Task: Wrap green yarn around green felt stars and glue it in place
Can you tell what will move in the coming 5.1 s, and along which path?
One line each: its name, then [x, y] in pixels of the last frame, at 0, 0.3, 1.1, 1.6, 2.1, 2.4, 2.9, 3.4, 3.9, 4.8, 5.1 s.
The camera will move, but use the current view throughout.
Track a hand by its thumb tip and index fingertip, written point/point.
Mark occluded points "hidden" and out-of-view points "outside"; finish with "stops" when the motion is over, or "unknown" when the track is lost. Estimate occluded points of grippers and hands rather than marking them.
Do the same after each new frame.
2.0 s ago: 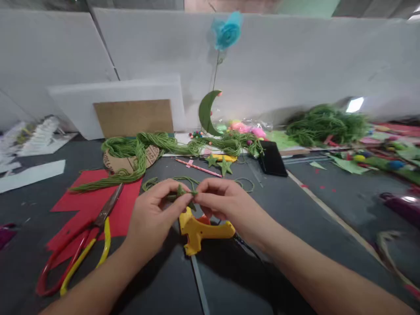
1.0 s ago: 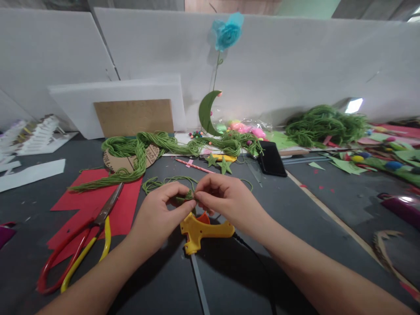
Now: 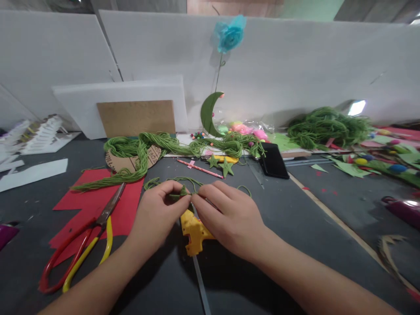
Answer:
green yarn-wrapped star: [184, 193] [190, 200] [191, 197] [184, 191] [183, 194] [189, 201] [192, 201] [182, 189] [188, 194] [184, 188] [184, 189]
loose green yarn strand: [190, 179] [187, 180] [189, 179] [192, 180] [191, 180] [187, 179] [189, 179] [189, 180] [191, 180] [204, 189] [200, 187]
left hand: [191, 198]/[189, 200] [196, 201]/[196, 207] [196, 199]/[193, 200] [190, 193]/[188, 195] [188, 196]/[182, 200] [192, 204]/[190, 206] [194, 203]/[194, 206] [186, 191]/[185, 191] [194, 197]/[193, 197] [190, 189]/[188, 189] [189, 186]/[187, 187]
right hand: [199, 204]/[197, 207] [201, 198]/[199, 203] [196, 195]/[200, 201] [200, 202]/[197, 205] [198, 207]/[197, 211] [199, 198]/[199, 203] [199, 201]/[203, 205] [198, 196]/[195, 197] [200, 195]/[204, 201] [222, 174]/[221, 184] [209, 184]/[216, 198]

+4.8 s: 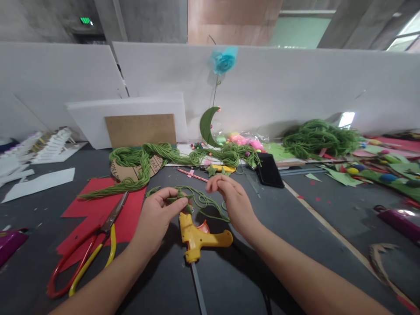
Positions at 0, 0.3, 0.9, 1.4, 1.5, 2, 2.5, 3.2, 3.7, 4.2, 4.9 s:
green yarn-wrapped star: [183, 197] [183, 198] [195, 196] [185, 198] [186, 198] [186, 200] [191, 207] [191, 205] [186, 202] [198, 216] [186, 201]
loose green yarn strand: [201, 198] [197, 196] [205, 201] [187, 186] [187, 186] [187, 188] stops
left hand: [188, 198]/[186, 197] [187, 194]/[185, 196] [200, 194]/[198, 195] [190, 196]/[189, 197] [190, 197]/[187, 196] [189, 197]/[186, 199] [193, 212]/[194, 215] [194, 207]/[193, 208] [191, 205]/[188, 208] [203, 220]/[204, 224] [189, 202]/[187, 203]
right hand: [217, 184]/[216, 193] [206, 193]/[212, 206] [201, 196]/[194, 193] [195, 201]/[191, 201] [196, 201]/[191, 203] [198, 206]/[194, 208] [200, 206]/[200, 211] [197, 208]/[200, 210] [199, 212]/[201, 217] [201, 213]/[206, 215] [199, 209]/[196, 214]

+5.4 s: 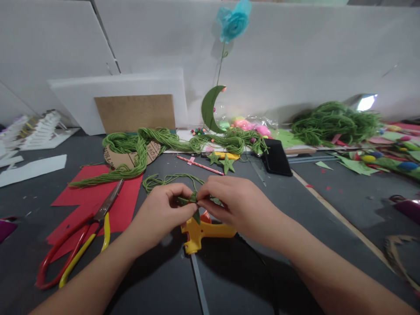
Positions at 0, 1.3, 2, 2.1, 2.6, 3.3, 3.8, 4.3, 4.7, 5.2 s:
green yarn-wrapped star: [193, 200] [187, 192] [194, 200] [196, 202] [199, 201] [185, 188] [194, 197] [195, 198] [197, 202] [200, 204]
left hand: [195, 206]/[196, 208] [190, 196]/[189, 196] [197, 205]/[196, 208] [199, 208]/[198, 212] [201, 204]/[201, 205] [188, 189]/[185, 192] [198, 202]/[197, 204] [199, 203]/[197, 201] [202, 211]/[197, 206] [205, 211]/[198, 208]
right hand: [204, 200]/[204, 206] [197, 200]/[196, 205] [205, 201]/[204, 206] [206, 201]/[207, 206] [203, 197]/[204, 198] [201, 199]/[197, 201] [202, 192]/[201, 197] [202, 194]/[204, 201] [202, 198]/[205, 208] [199, 197]/[204, 202]

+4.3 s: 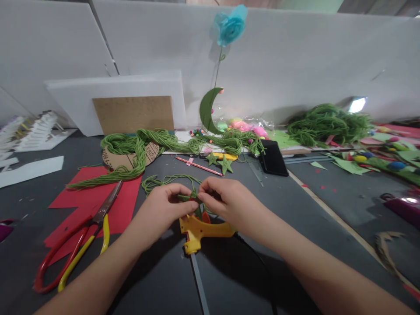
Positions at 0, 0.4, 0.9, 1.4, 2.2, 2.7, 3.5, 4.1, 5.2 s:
green yarn-wrapped star: [194, 199] [197, 202] [199, 204] [188, 188] [187, 193] [193, 193] [191, 193] [199, 199] [190, 185]
loose green yarn strand: [184, 177] [183, 176] [183, 177] [183, 176] [182, 176] [182, 177] [180, 176] [182, 177] [202, 202]
left hand: [199, 204]/[196, 201] [202, 211]/[197, 207] [205, 211]/[198, 208] [193, 190]/[189, 190] [191, 200]/[187, 199] [200, 202]/[198, 194] [196, 196]/[197, 204] [203, 210]/[201, 212] [195, 193]/[192, 187]
right hand: [202, 194]/[204, 201] [202, 199]/[205, 208] [199, 197]/[204, 202] [202, 192]/[192, 194] [199, 200]/[194, 201] [204, 191]/[202, 198] [203, 191]/[199, 193] [207, 199]/[208, 204] [200, 190]/[198, 194]

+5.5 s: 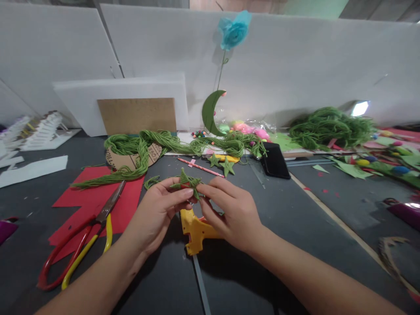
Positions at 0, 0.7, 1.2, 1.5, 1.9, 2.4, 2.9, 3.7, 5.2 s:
green yarn-wrapped star: [187, 185] [203, 219] [201, 213] [206, 213] [205, 217] [209, 226] [209, 234] [190, 189] [200, 193]
loose green yarn strand: [199, 192] [185, 171] [178, 169] [181, 169] [184, 169] [183, 168] [182, 170] [150, 180] [182, 174]
left hand: [195, 190]/[194, 185] [189, 222]/[207, 226] [201, 213]/[209, 212] [199, 217]/[210, 214] [184, 227]/[202, 221] [195, 234]/[208, 229] [197, 240]/[210, 238] [196, 194]/[191, 187] [208, 205]/[209, 201]
right hand: [203, 199]/[194, 192] [223, 211]/[207, 200] [218, 210]/[200, 200] [222, 208]/[207, 196] [229, 218]/[221, 215] [217, 203]/[223, 214] [207, 214]/[210, 216] [203, 201]/[196, 203] [207, 193]/[208, 198]

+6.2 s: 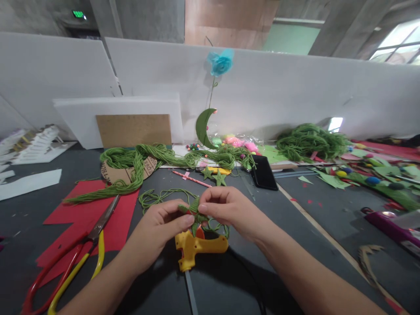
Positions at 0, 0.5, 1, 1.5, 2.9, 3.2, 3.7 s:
green yarn-wrapped star: [193, 211] [192, 211] [191, 216] [193, 228] [189, 212] [188, 203] [187, 207]
left hand: [196, 216]/[200, 218] [196, 216]/[196, 220] [197, 224]/[199, 228] [194, 234]/[197, 242] [188, 210]/[192, 211] [191, 206]/[195, 206] [186, 215]/[195, 216]
right hand: [197, 207]/[201, 213] [200, 210]/[203, 216] [198, 210]/[200, 214] [198, 218]/[201, 223] [204, 235]/[190, 226] [197, 222]/[193, 216] [193, 223]/[190, 222]

